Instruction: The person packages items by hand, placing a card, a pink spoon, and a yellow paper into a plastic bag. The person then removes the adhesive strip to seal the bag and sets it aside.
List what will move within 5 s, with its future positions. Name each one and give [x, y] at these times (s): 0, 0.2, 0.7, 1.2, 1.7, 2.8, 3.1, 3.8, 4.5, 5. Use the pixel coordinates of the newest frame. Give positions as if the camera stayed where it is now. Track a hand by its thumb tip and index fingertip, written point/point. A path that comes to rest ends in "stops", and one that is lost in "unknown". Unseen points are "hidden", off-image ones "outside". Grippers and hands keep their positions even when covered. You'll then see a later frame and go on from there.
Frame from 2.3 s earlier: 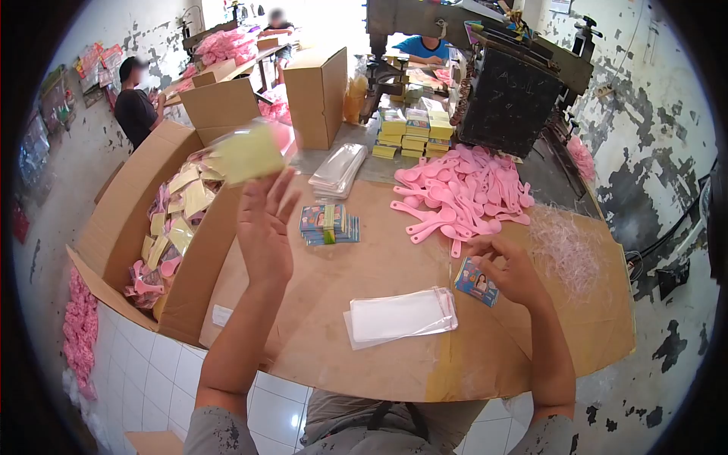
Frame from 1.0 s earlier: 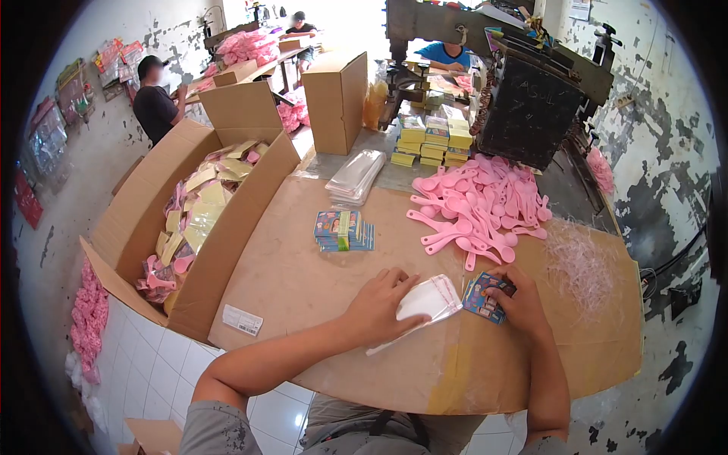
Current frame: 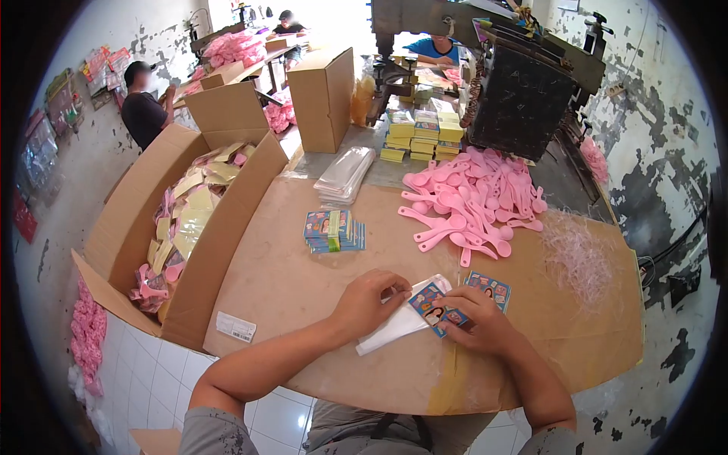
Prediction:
clear plastic bag: [398, 318] [398, 314] [396, 297] [396, 317] [401, 325] [393, 317] [386, 320] [392, 319] [389, 326] [392, 330]
blue picture card with yellow back: [436, 307] [434, 312] [440, 299] [444, 304] [406, 323] [398, 309] [388, 320] [389, 319] [390, 328] [391, 337]
pink plastic spoon: hidden hidden hidden hidden hidden [425, 253] [413, 261] [406, 324] hidden hidden
left hand: [405, 295]/[406, 288] [399, 288]/[398, 284] [400, 280]/[404, 260] [413, 304]/[419, 274] [411, 307]/[421, 274] [403, 289]/[412, 272] [398, 282]/[407, 267] [400, 302]/[414, 270] [398, 293]/[409, 263] [401, 313]/[406, 271]
right hand: [447, 326]/[439, 305] [446, 328]/[438, 308] [453, 316]/[445, 295] [462, 307]/[450, 279] [436, 303]/[430, 293] [436, 241]/[435, 205] [424, 253]/[423, 220] [429, 288]/[423, 281] [421, 269]/[421, 254] [416, 285]/[413, 267]

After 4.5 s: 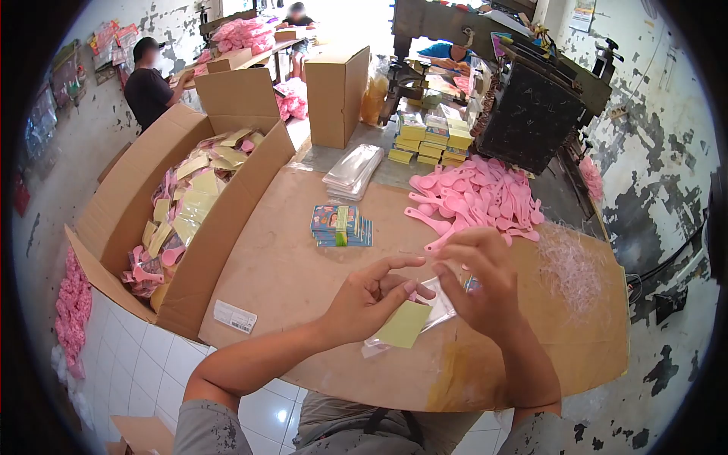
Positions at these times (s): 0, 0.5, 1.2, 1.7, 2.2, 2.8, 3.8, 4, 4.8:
clear plastic bag: [403, 321] [406, 325] [401, 305] [446, 276] [453, 269] [451, 269] [443, 272] stops
blue picture card with yellow back: [404, 323] [403, 332] [401, 305] [446, 276] [453, 270] [450, 270] [443, 272] stops
pink plastic spoon: hidden hidden [395, 327] [426, 285] [458, 235] [458, 236] [447, 242] [444, 255] [431, 306]
left hand: [414, 289]/[425, 261] [413, 309]/[420, 269] [403, 270]/[412, 243] [450, 233]/[459, 219] [448, 235]/[454, 222] [442, 236]/[449, 226] [431, 240]/[442, 230] [428, 240]/[442, 231] [425, 244]/[443, 234]
right hand: [439, 267]/[442, 252] [431, 282]/[431, 265] [585, 273]/[586, 262] [500, 271]/[502, 236] [473, 248]/[466, 227] [472, 246]/[467, 235] [468, 246]/[459, 235] [468, 247]/[460, 235] [473, 245]/[461, 241]

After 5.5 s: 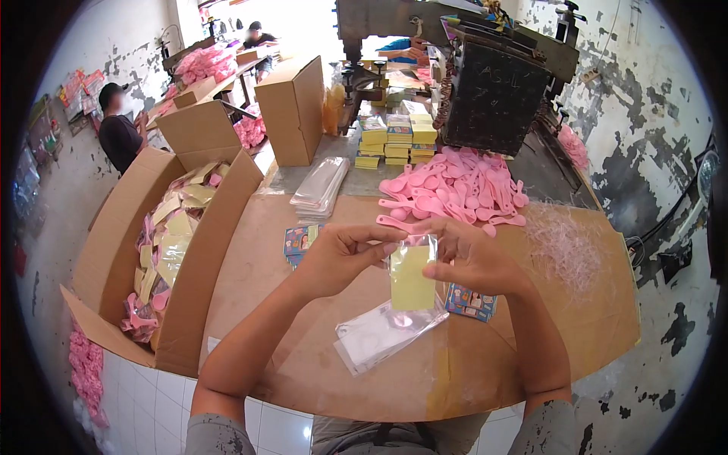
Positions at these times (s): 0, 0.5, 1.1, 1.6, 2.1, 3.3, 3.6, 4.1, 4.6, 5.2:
clear plastic bag: [413, 276] [396, 256] hidden hidden hidden hidden hidden hidden hidden hidden
blue picture card with yellow back: [413, 279] [397, 257] hidden hidden hidden hidden hidden hidden hidden hidden
clear plastic bag: [390, 330] [390, 330] [395, 330] [383, 324] [382, 324] [390, 315] [390, 316] [390, 323] [393, 335] [391, 331]
blue picture card with yellow back: [470, 303] [470, 303] [470, 303] [470, 303] [470, 303] [456, 285] [462, 275] [447, 296] [431, 317] [399, 328]
pink plastic spoon: hidden hidden hidden [414, 307] [413, 322] [484, 256] [494, 251] [487, 264] [464, 281] [445, 291]
left hand: [391, 249]/[403, 235] [369, 251]/[371, 241] [394, 313]/[390, 287] [398, 300]/[395, 290] [394, 290]/[393, 286] [401, 294]/[406, 282] [403, 295]/[408, 282] [406, 303]/[411, 282] [412, 318]/[419, 293] [408, 311]/[415, 289]
right hand: [426, 266]/[418, 246] [443, 243]/[431, 229] [465, 250]/[461, 242] [436, 312]/[432, 302] [433, 323]/[428, 316] [469, 277]/[479, 270] [476, 272]/[487, 267] [456, 286]/[469, 276] [441, 306]/[444, 289] [422, 322]/[428, 304]

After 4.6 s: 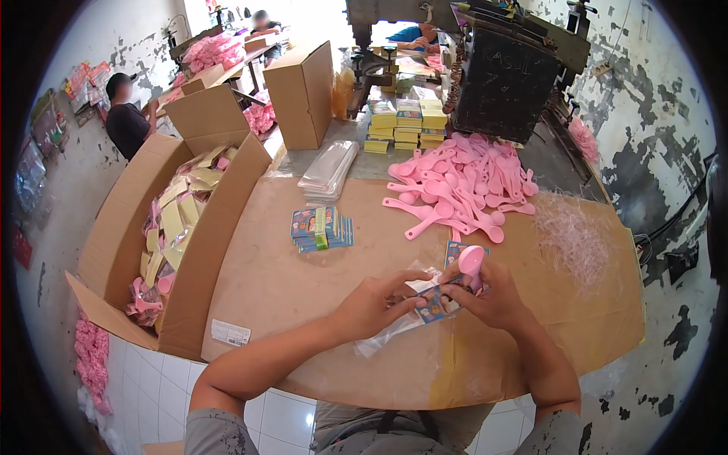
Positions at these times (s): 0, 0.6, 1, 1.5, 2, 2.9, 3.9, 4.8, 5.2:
blue picture card with yellow back: [438, 301] [405, 312] [399, 317] [394, 311] [396, 327] [395, 342] [396, 315] [396, 328] [393, 310]
pink plastic spoon: [472, 266] [453, 276] [466, 261] [446, 289] [431, 307] [398, 328] hidden hidden [381, 336]
left hand: [418, 302]/[426, 277] [415, 295]/[422, 273] [415, 289]/[423, 270] [411, 288]/[416, 268] [418, 308]/[423, 292] [424, 307]/[437, 301] [414, 292]/[425, 271] [417, 305]/[414, 260] [409, 281]/[412, 257]
right hand: [448, 291]/[451, 273] [429, 307]/[435, 288] [459, 278]/[459, 273] [453, 293]/[450, 283] [446, 298]/[441, 286] [436, 316]/[431, 301] [432, 269]/[428, 246] [442, 254]/[443, 247] [597, 241]/[595, 223]

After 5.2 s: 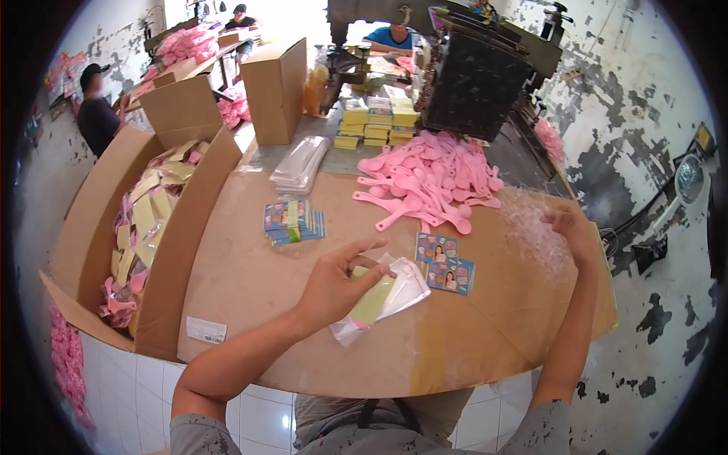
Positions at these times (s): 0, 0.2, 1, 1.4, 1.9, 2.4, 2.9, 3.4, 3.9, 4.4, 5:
clear plastic bag: [367, 298] [367, 295] [395, 282] [395, 283] [392, 287] [392, 285] [379, 273] hidden hidden hidden hidden
blue picture card with yellow back: [371, 296] [369, 289] [395, 282] [395, 285] [392, 287] [392, 285] [379, 273] hidden hidden hidden hidden
pink plastic spoon: [359, 323] [370, 319] [402, 307] [400, 310] [395, 317] [397, 316] hidden hidden hidden hidden hidden
clear plastic bag: hidden hidden hidden hidden hidden [372, 313] [372, 313] [369, 298] [374, 302] [379, 302] [386, 304]
left hand: [385, 268]/[386, 245] [382, 259]/[386, 253] [377, 260]/[382, 252] [372, 265]/[383, 254] [372, 267]/[380, 259] [376, 265]/[379, 256] [352, 266]/[355, 263] outside/[266, 431] outside outside [379, 413]/[378, 399]
right hand: [563, 230]/[560, 215] [558, 236]/[557, 216] [410, 263]/[404, 250] [416, 262]/[408, 256] [416, 264]/[407, 261] [413, 263]/[407, 250] [415, 273]/[407, 258] [404, 277]/[399, 269] [407, 277]/[400, 269] [407, 279]/[402, 271] [441, 258]/[438, 246]

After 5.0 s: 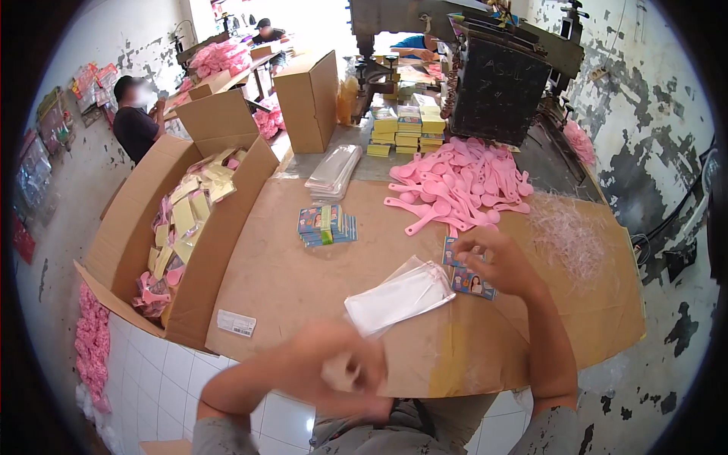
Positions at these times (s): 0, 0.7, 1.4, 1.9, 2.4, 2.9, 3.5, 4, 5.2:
clear plastic bag: [398, 296] [401, 294] [388, 290] [390, 295] [391, 297] [397, 306] [390, 299] [393, 303] [383, 314]
blue picture card with yellow back: [473, 283] [465, 253] [437, 290] [453, 251] [448, 265] [407, 301] [395, 288] [400, 294] [395, 315]
pink plastic spoon: hidden hidden hidden hidden hidden hidden [478, 230] [432, 244] [393, 311]
left hand: [382, 400]/[383, 386] [399, 280]/[396, 266] [390, 256]/[395, 258] [402, 269]/[405, 272] [405, 275]/[408, 276] [410, 287]/[414, 284] [402, 268]/[407, 263] [406, 277]/[414, 267] [406, 288]/[421, 285]
right hand: [464, 261]/[462, 249] [477, 253]/[477, 241] [444, 288]/[439, 279] [460, 254]/[463, 238] [456, 264]/[459, 245] [436, 285]/[434, 283] [485, 244]/[481, 226] [435, 240]/[437, 198] [415, 284]/[408, 277]

